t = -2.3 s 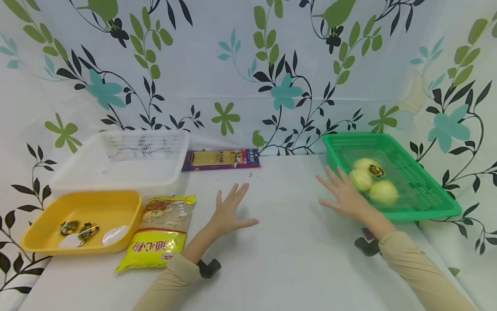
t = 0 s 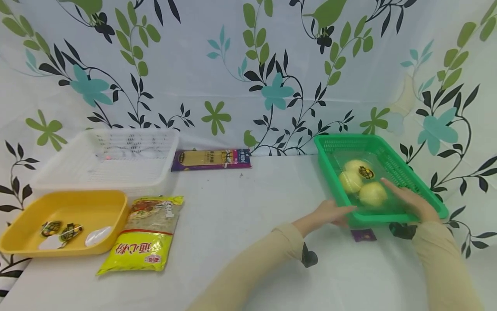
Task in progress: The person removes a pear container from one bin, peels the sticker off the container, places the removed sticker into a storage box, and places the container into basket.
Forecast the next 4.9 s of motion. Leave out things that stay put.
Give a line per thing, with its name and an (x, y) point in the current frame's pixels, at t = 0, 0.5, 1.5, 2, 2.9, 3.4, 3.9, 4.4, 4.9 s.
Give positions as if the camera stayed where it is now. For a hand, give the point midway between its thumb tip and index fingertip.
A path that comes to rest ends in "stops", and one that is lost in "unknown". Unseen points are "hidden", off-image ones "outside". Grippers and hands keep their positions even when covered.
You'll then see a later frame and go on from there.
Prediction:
clear plastic pear container: (367, 183) (367, 183) (367, 181) (369, 179) (372, 177) (375, 178) (372, 176) (372, 173) (378, 166)
oval black and gold sticker with white back: (367, 173) (367, 173) (366, 171) (367, 169) (369, 164) (374, 163) (371, 162) (371, 161) (380, 154)
right hand: (386, 183) (387, 184) (384, 190) (385, 188) (394, 189) (390, 188) (396, 178) (393, 174) (399, 180)

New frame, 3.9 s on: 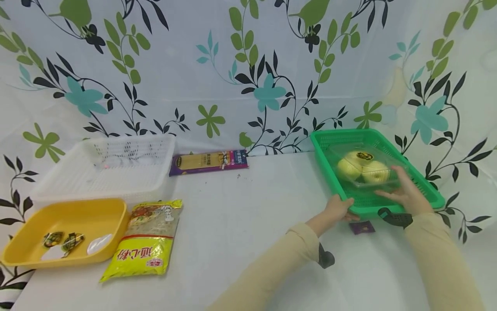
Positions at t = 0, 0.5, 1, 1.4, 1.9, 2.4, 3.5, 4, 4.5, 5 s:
clear plastic pear container: (366, 169) (366, 167) (372, 159) (372, 154) (363, 151) (351, 155) (326, 170) (311, 181) (300, 185) (277, 189)
oval black and gold sticker with white back: (364, 155) (364, 155) (372, 147) (373, 141) (364, 138) (351, 141) (327, 155) (311, 167) (299, 172) (277, 179)
left hand: (348, 200) (349, 199) (349, 198) (347, 200) (344, 201) (330, 210) (271, 172) (260, 179) (249, 184) (229, 199)
right hand: (391, 170) (387, 167) (394, 173) (397, 168) (391, 165) (383, 162) (354, 166) (338, 175) (325, 177) (304, 180)

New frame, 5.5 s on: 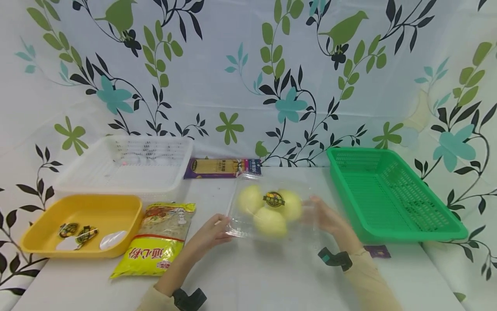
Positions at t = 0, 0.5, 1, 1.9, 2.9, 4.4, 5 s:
clear plastic pear container: (272, 211) (257, 224) (249, 230) stops
oval black and gold sticker with white back: (273, 200) (257, 212) (248, 218) stops
left hand: (226, 219) (212, 231) (203, 236) (202, 242) stops
right hand: (301, 198) (283, 208) (275, 213) (276, 212) (280, 207) (244, 206) (239, 212)

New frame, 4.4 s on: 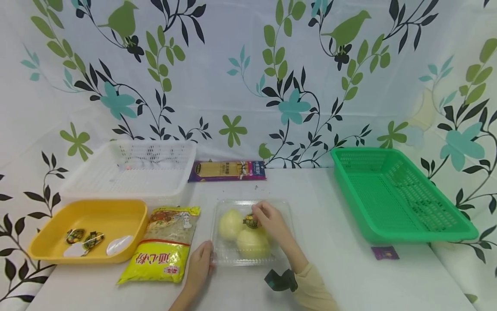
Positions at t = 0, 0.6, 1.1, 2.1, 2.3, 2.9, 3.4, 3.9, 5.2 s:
right hand: (249, 209) (244, 215) (243, 222) (243, 224) (242, 226) (243, 223) (245, 223) (243, 222) (248, 216)

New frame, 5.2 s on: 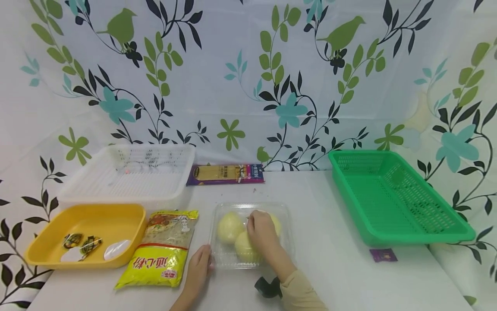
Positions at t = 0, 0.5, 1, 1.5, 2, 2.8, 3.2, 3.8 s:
oval black and gold sticker with white back: hidden (253, 224) (257, 223) (258, 223) (260, 222) (262, 221) (264, 220) (267, 220)
right hand: (246, 219) (250, 220) (256, 221) (258, 221) (258, 216) (260, 215) (264, 215) (268, 213)

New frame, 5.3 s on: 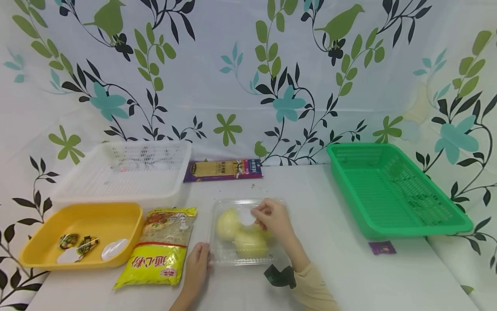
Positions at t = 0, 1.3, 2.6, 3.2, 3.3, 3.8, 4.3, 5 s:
oval black and gold sticker with white back: (247, 216) (200, 211) (141, 222) (126, 223) (123, 227) (120, 235) (116, 237) (116, 242)
left hand: (205, 246) (154, 234) (90, 255) (88, 258) stops
right hand: (250, 212) (203, 205) (146, 219) (131, 222) (128, 225) (124, 232) stops

